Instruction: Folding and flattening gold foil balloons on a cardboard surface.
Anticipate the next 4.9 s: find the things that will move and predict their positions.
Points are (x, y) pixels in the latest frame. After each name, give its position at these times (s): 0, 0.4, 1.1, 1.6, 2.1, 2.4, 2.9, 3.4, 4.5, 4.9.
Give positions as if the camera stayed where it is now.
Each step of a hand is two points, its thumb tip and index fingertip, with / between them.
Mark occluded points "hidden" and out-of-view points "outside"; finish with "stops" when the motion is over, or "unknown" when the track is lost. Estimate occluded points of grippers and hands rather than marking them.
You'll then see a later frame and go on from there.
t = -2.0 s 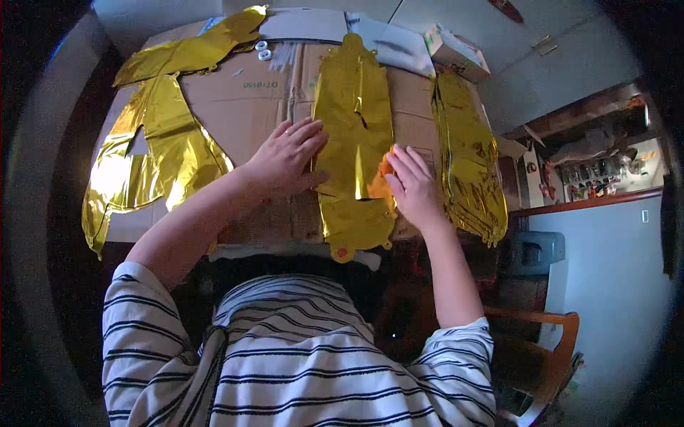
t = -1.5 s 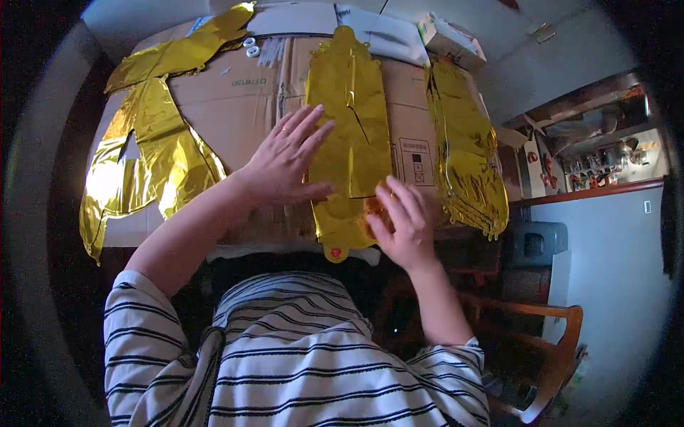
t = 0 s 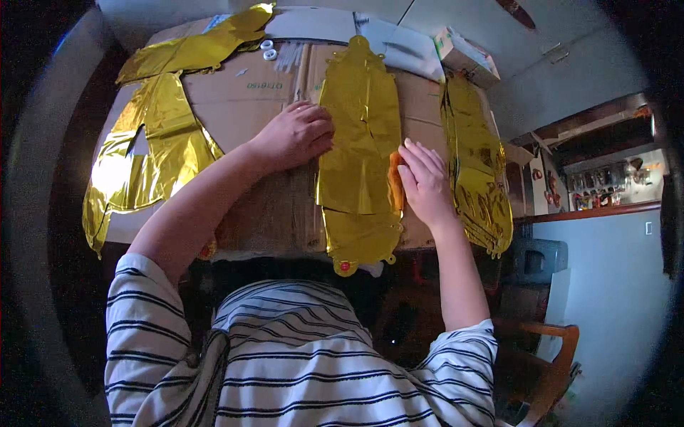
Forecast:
long gold foil balloon: (360, 147) (359, 148) (354, 152) (355, 147) (359, 147) (359, 148) (359, 141) (357, 141) (358, 162) (358, 162)
left hand: (327, 143)/(330, 130) (340, 137)/(343, 125) (382, 105)/(385, 98) (380, 90)/(389, 81) (322, 131)/(322, 119) (323, 134)/(323, 120) (322, 139)/(324, 119) (309, 134)/(315, 115) (315, 154)/(313, 145) (324, 176)/(321, 163)
right hand: (402, 166)/(402, 149) (387, 175)/(390, 156) (383, 180)/(387, 156) (384, 177)/(388, 153) (386, 179)/(391, 156) (389, 178)/(393, 156) (327, 180)/(329, 156) (301, 218)/(311, 186) (415, 183)/(415, 173) (402, 181)/(401, 169)

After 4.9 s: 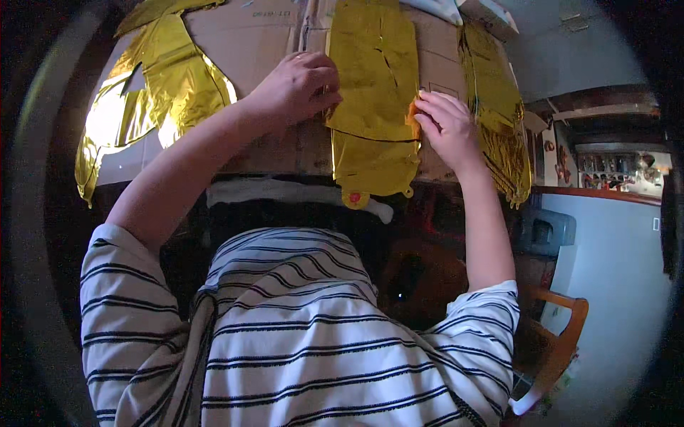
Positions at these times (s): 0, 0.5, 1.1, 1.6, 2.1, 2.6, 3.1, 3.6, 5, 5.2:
long gold foil balloon: (373, 88) (374, 94) (375, 89) (375, 87) (374, 91) (375, 119) (375, 106) (375, 104) (448, 41) (388, 85)
left hand: (335, 99)/(332, 86) (335, 108)/(332, 93) (334, 111)/(338, 93) (334, 109)/(334, 92) (332, 114)/(330, 99) (335, 166)/(332, 148) (331, 175)/(329, 157) (320, 171)/(327, 158) (377, 30)/outside (322, 150)/(340, 136)
right hand: (421, 114)/(420, 101) (408, 152)/(417, 122) (371, 197)/(366, 179) (375, 214)/(377, 178) (414, 135)/(414, 121) (417, 173)/(417, 149) (411, 176)/(416, 155) (415, 175)/(417, 157) (509, 90)/(510, 72) (427, 161)/(423, 152)

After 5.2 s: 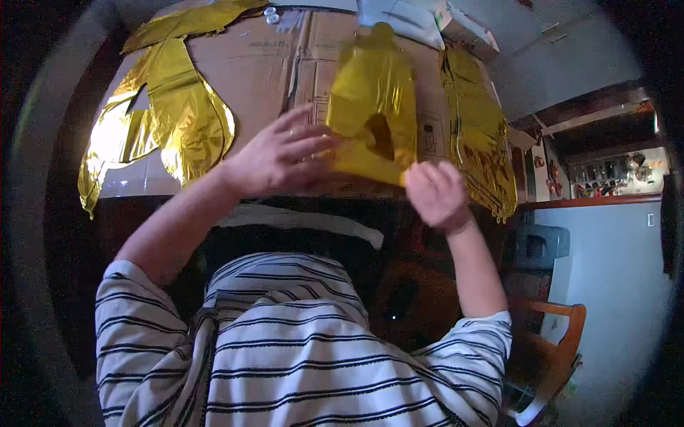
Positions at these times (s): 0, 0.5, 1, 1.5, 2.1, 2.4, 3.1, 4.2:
left hand: (313, 174)/(329, 161) (361, 171)/(376, 131) (360, 178)/(373, 137) (357, 178)/(372, 135) (347, 147)/(347, 91) (386, 154)/(391, 102) (413, 159)/(426, 121) (355, 158)/(362, 110)
right hand: (412, 183)/(408, 174) (410, 189)/(408, 175) (411, 198)/(426, 169) (380, 159)/(408, 129) unknown

